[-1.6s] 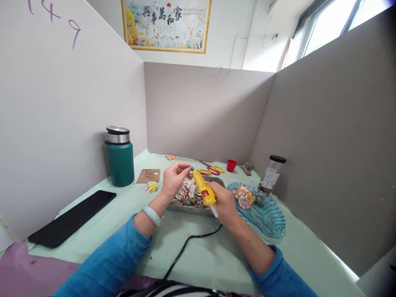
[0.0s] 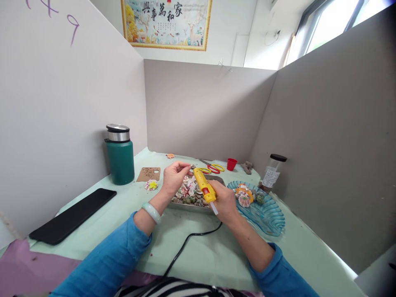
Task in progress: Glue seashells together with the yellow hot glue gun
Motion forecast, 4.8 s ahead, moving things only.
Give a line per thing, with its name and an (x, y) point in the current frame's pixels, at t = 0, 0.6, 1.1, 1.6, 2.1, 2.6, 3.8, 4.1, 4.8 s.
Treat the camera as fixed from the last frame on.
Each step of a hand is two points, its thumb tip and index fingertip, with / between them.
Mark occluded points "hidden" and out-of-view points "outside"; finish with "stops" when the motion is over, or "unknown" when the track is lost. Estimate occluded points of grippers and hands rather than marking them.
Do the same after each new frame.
yellow hot glue gun: (205, 186) (192, 177) (194, 188) stops
flat white seashell piece: (192, 167) (184, 157) (193, 167) (194, 169) (197, 170) (199, 173) (200, 175) (201, 175) (194, 169)
small brown seashell: hidden hidden hidden (204, 182) (205, 176) (203, 174) (202, 173) (202, 173) (195, 166)
left hand: (192, 166)/(190, 166) (182, 158)/(181, 158) (193, 166)/(190, 167) (194, 168)/(191, 169) (195, 174)/(197, 174) (195, 176)/(200, 177) (198, 178)/(199, 178) (197, 178)/(199, 178) (193, 167)/(189, 168)
right hand: (207, 193)/(203, 186) (190, 182)/(191, 184) (208, 199)/(206, 200) (206, 184)/(206, 187) (206, 176)/(207, 180) (207, 178)/(206, 180) (206, 177)/(203, 175) (205, 177)/(202, 175) (204, 192)/(200, 194)

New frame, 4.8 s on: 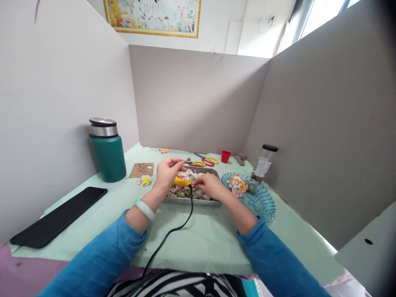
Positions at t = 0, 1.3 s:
right hand: (198, 185)/(194, 187) (204, 189)/(202, 190)

